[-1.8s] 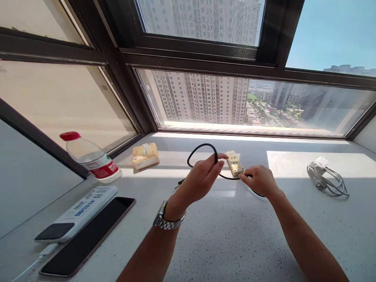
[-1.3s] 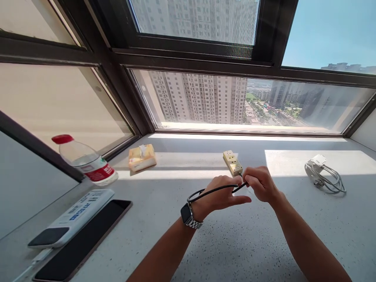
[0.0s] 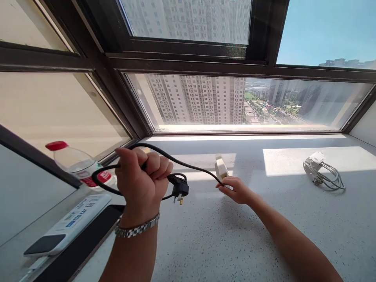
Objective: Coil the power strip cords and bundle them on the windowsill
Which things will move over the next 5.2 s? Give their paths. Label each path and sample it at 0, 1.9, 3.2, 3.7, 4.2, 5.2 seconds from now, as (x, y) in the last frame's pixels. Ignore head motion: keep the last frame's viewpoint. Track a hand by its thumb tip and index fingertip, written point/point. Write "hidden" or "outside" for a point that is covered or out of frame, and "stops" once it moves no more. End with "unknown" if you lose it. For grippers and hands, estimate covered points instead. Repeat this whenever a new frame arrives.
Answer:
beige power strip with black cord: (222, 168) (245, 185) (279, 209) (278, 211) (270, 203) (263, 222)
left hand: (117, 140)/(139, 172) outside/(3, 165) (242, 188)/(245, 188) (242, 187)/(243, 192) (258, 233)/(236, 224) (251, 234)/(235, 220)
right hand: (218, 187)/(215, 190) (214, 215)/(227, 205) (228, 227)/(243, 225) (228, 235)/(247, 220) (255, 222)/(251, 201) (242, 208)/(242, 201)

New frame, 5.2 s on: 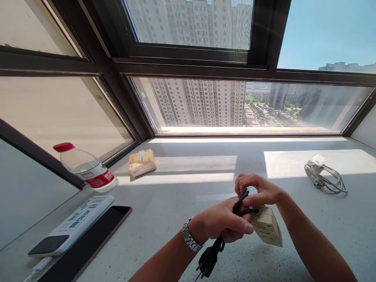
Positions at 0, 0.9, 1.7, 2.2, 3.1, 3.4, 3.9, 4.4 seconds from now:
beige power strip with black cord: (266, 224) (254, 223) (236, 202) (241, 195) (238, 195) (238, 197) (239, 194) (239, 189)
left hand: (253, 236)/(237, 222) (241, 211)/(225, 205) (228, 165)/(218, 176) (225, 161)/(219, 172) (223, 162)/(224, 165) (224, 162)/(225, 166) (226, 163)/(228, 164) (238, 180)/(233, 165)
right hand: (244, 210)/(244, 203) (248, 206)/(241, 200) (230, 195)/(225, 177) (235, 180)/(231, 176) (228, 180)/(225, 175) (228, 181)/(224, 180) (234, 172)/(226, 175) (236, 165)/(230, 168)

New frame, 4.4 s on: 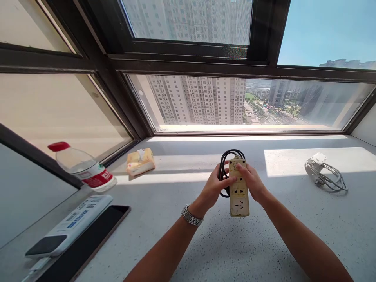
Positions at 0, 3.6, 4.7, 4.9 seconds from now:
beige power strip with black cord: (239, 188) (353, 186) stops
white power strip with grey cord: (320, 167) hidden (233, 174) (234, 170)
left hand: (238, 179)/(232, 164) (197, 190)/(198, 192) (237, 215)/(234, 206) (233, 211)/(232, 206)

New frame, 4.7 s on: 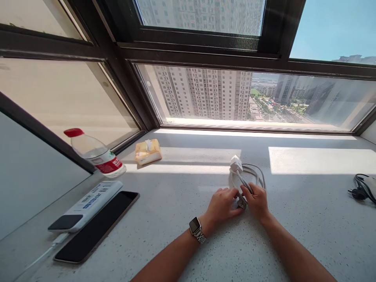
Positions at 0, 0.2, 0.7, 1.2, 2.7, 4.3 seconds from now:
white power strip with grey cord: (238, 168) (239, 165) (249, 159) (262, 157) (290, 165) (294, 162)
left hand: (239, 208)/(237, 199) (236, 204)/(235, 199) (229, 198)/(238, 187) (226, 197)/(233, 182) (227, 198)/(230, 198) (107, 139)/(112, 145)
right hand: (242, 185)/(246, 197) (246, 183)/(248, 194) (261, 180)/(257, 187) (275, 175)/(268, 181) (233, 211)/(235, 192) (250, 215)/(244, 204)

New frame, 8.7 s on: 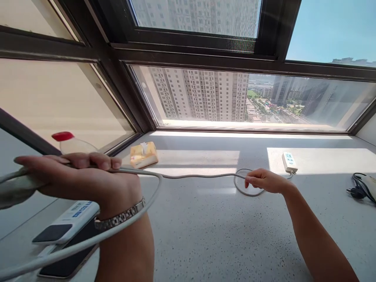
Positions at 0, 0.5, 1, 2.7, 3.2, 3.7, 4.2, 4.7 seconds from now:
white power strip with grey cord: (290, 162) (291, 162) (291, 162) (282, 178) (283, 173) (282, 169) (257, 177) (247, 180)
left hand: (29, 155)/(74, 171) (236, 167)/(233, 172) (259, 190)/(258, 183) (191, 150)/(191, 157) (243, 183)/(238, 192) (269, 203)/(261, 190) (221, 161)/(225, 167) (154, 132)/(172, 163)
right hand: (244, 182)/(249, 193) (257, 219)/(275, 221) (275, 174)/(259, 177) (240, 223)/(255, 221) (272, 232)/(275, 225) (255, 237)/(245, 172) (228, 189)/(227, 189) (227, 187)/(229, 182)

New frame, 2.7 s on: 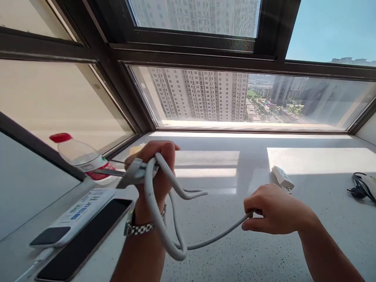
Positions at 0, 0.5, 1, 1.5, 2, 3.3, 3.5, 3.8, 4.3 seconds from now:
white power strip with grey cord: (283, 179) (283, 174) (282, 169) (257, 177) (247, 181) (237, 184) (235, 186) (254, 182) (300, 168)
left hand: (190, 151)/(190, 158) (243, 184)/(238, 193) (269, 204)/(262, 190) (220, 162)/(224, 168) (152, 133)/(171, 165) (225, 165)/(226, 167) (224, 168)/(227, 171) (238, 173)/(235, 164) (238, 171)/(235, 168)
right hand: (240, 224)/(256, 222) (273, 234)/(275, 226) (256, 239)/(245, 173) (228, 190)/(227, 189) (227, 187)/(229, 183) (245, 158)/(239, 169) (234, 175)/(238, 170) (256, 170)/(258, 168) (298, 170)/(297, 161)

